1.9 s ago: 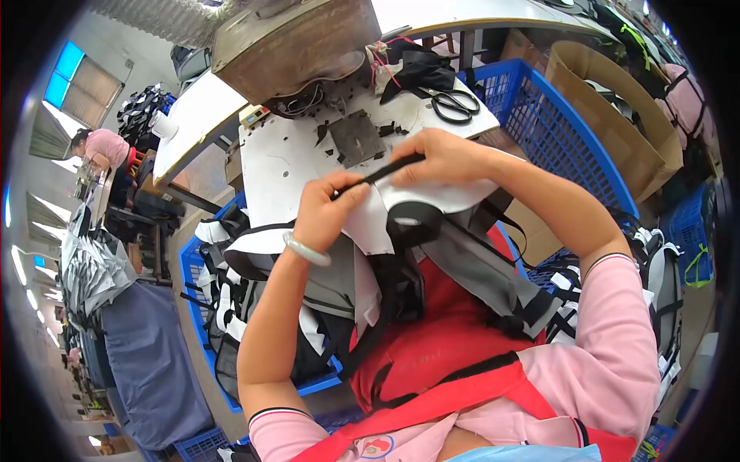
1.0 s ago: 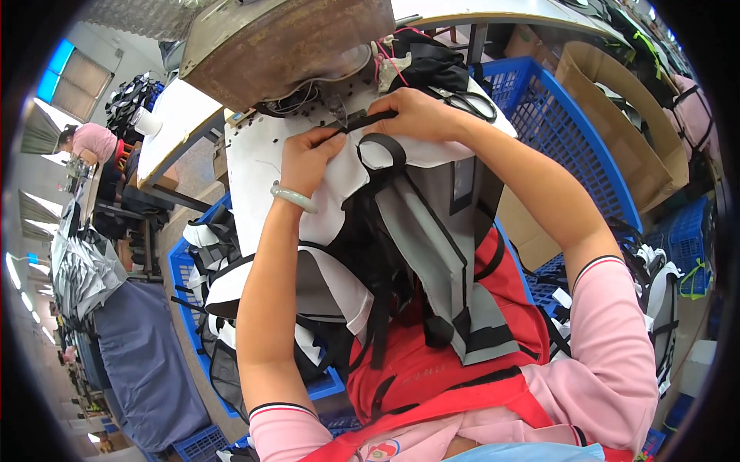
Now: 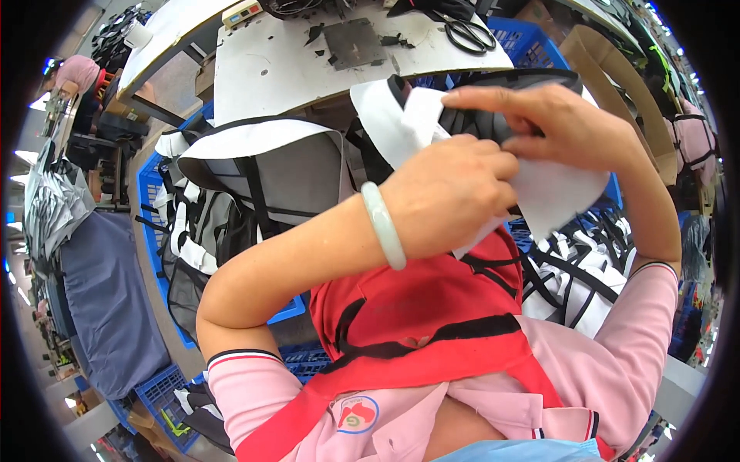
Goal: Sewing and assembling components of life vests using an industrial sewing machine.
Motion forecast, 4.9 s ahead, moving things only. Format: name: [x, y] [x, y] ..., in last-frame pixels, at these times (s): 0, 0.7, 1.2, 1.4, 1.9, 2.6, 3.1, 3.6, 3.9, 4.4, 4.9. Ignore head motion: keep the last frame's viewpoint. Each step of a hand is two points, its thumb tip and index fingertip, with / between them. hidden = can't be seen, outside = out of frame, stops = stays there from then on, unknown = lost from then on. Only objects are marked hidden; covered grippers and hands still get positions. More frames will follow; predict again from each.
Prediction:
grey vest panel with white band and black straps: [497, 125] [500, 173] [482, 158] [518, 181] [538, 193] [489, 107] [468, 89] [557, 164] [667, 260] [589, 429] [566, 329]
grey vest panel with white band and black straps: [277, 173] [252, 188] [281, 227] [288, 209] [320, 266] [298, 165] [301, 158] [312, 178] [360, 193] [365, 170] [353, 180]
left hand: [492, 211]/[499, 205] [328, 221]/[335, 213] [292, 164]/[295, 168] [294, 166]/[293, 165] [412, 159]/[411, 147] [347, 40]/[351, 42] [337, 27]/[338, 26] [324, 117]/[327, 119] [387, 163]/[385, 161] [391, 148]/[388, 147] [380, 153]/[377, 148]
right hand: [517, 147]/[450, 95] [592, 131]/[586, 106] [563, 147]/[564, 125] [554, 170]/[559, 161] [488, 184]/[477, 166] [414, 57]/[403, 47] [397, 38]/[394, 31] [524, 116]/[513, 96] unknown

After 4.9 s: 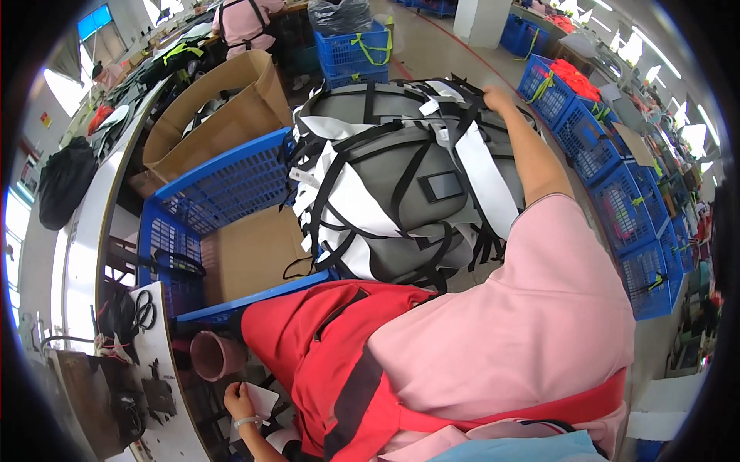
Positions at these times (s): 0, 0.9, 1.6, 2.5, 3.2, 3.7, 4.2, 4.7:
grey vest panel with white band and black straps: [266, 407] [273, 444] [272, 424] [195, 374] [185, 370] [191, 383] [246, 412] [247, 385]
grey vest panel with white band and black straps: hidden hidden hidden [205, 457] [201, 441] [196, 443] outside outside
left hand: [243, 385]/[240, 385] [288, 379]/[284, 374] [293, 461]/[290, 460] [164, 415]/[170, 414] [148, 407]/[150, 404] [167, 408]/[170, 407] outside [304, 455]/[300, 456]
right hand: [486, 96]/[481, 91] [259, 423]/[234, 422] [299, 409]/[288, 416] [165, 395]/[168, 390] [145, 391]/[148, 386] [173, 379]/[169, 381] [224, 365]/[220, 365] [234, 364]/[229, 366]

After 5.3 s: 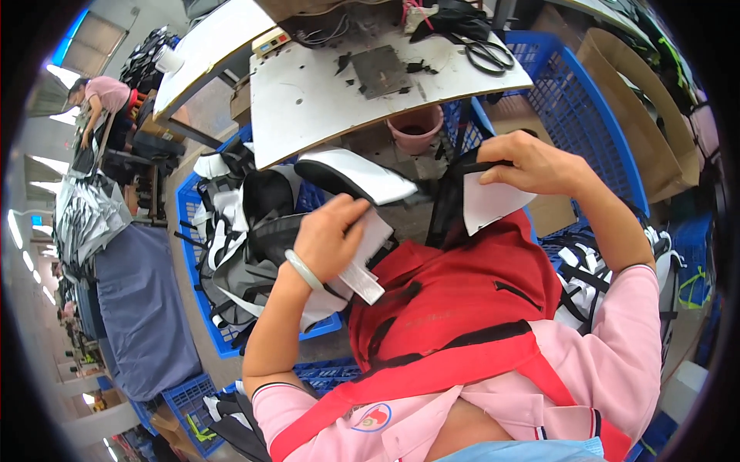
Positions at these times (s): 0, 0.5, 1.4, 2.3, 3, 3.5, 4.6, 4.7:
grey vest panel with white band and black straps: [474, 199] [480, 203] [458, 119] [540, 145] [697, 346] [648, 330] hidden hidden
grey vest panel with white band and black straps: [324, 214] [365, 256] [345, 153] [380, 238] [401, 212] [383, 216] [358, 255] [370, 229]
left hand: [358, 224]/[363, 210] [394, 193]/[399, 179] [367, 71]/[365, 68] [386, 183]/[389, 172] [415, 177]/[415, 175] [400, 168]/[398, 168] [310, 214]/[321, 206] [307, 218]/[319, 207]
right hand: [492, 179]/[492, 167] [475, 211]/[471, 194] [417, 66]/[421, 60] [532, 113]/[536, 102] unknown

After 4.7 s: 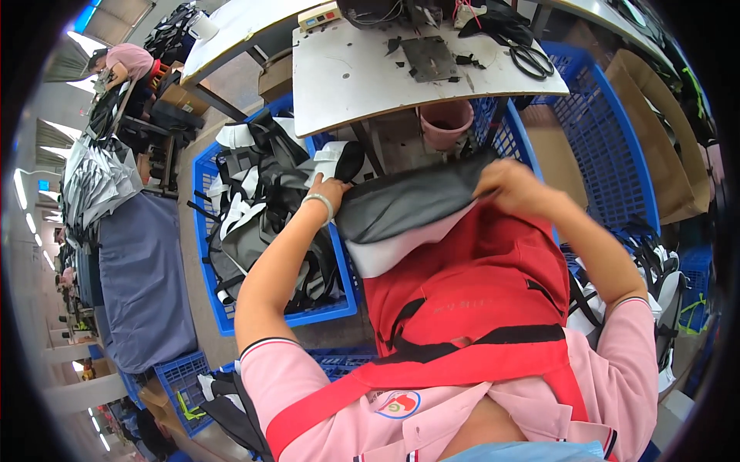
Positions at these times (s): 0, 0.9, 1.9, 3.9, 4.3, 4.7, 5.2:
grey vest panel with white band and black straps: [410, 208] [516, 173] [490, 112] [446, 144] [439, 222] [424, 210] [420, 212]
grey vest panel with white band and black straps: [333, 164] [395, 175] [400, 116] hidden [323, 296] [310, 291] [315, 294]
left hand: [335, 197]/[347, 187] [494, 224]/[474, 212] [426, 49]/[423, 51] [515, 164]/[521, 159] [329, 228]/[326, 224] [358, 279]/[352, 270] [357, 340]/[348, 335]
right hand: [488, 199]/[481, 197] [501, 223]/[496, 212] [464, 52]/[457, 56] [500, 142]/[489, 127] [522, 174]/[514, 170] [521, 168]/[518, 163] [527, 160]/[524, 155]

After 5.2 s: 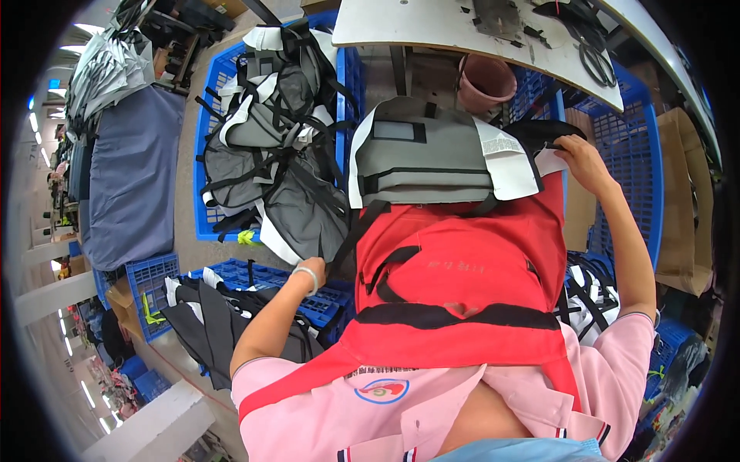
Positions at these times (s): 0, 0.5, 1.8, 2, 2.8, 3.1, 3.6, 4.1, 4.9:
grey vest panel with white band and black straps: [437, 159] [441, 154] [570, 117] [562, 102] [554, 81] [574, 97] [697, 253] [616, 360] hidden
grey vest panel with white band and black straps: [303, 214] [302, 203] [425, 81] [425, 71] [421, 60] [405, 67] [414, 166] [433, 150] [444, 185]
left hand: [333, 272]/[325, 264] [349, 216]/[348, 193] [496, 33]/[496, 30] [492, 14]/[488, 11] outside outside [464, 126]/[467, 127] [470, 120]/[469, 122] [492, 124]/[496, 111]
right hand: [561, 152]/[560, 146] [571, 143]/[571, 136] [571, 82]/[566, 72] [565, 60]/[560, 50] [553, 27]/[549, 16] [579, 58]/[576, 45] unknown

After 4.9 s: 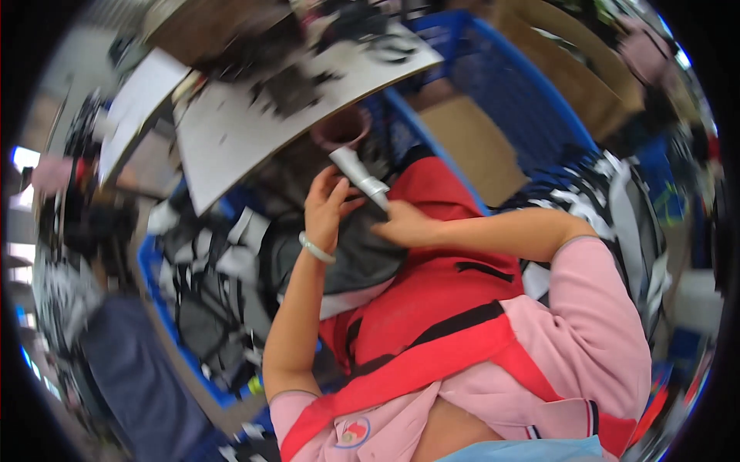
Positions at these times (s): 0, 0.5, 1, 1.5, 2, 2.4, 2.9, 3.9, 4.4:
grey vest panel with white band and black straps: [353, 254] [341, 241] [392, 151] [403, 158] [378, 212] [427, 194] [392, 160] [370, 134] [369, 245]
grey vest panel with white band and black straps: hidden [239, 251] [259, 310] [266, 309] [263, 287] [291, 290] [275, 208] [269, 196] [281, 258]
left hand: [342, 184]/[340, 170] [269, 228]/[276, 216] [280, 247]/[274, 237] [283, 258]/[281, 253] [263, 234]/[266, 227] [325, 185]/[329, 167] [281, 103]/[284, 100] [234, 88]/[241, 85] [400, 156]/[401, 142]
right hand: [369, 232]/[375, 224] [396, 207]/[388, 199] [484, 34]/[478, 24] [468, 65]/[460, 22] [478, 150]/[462, 151] [337, 178]/[307, 149] [310, 94]/[310, 88] [303, 28]/[307, 33] [357, 129]/[329, 113]

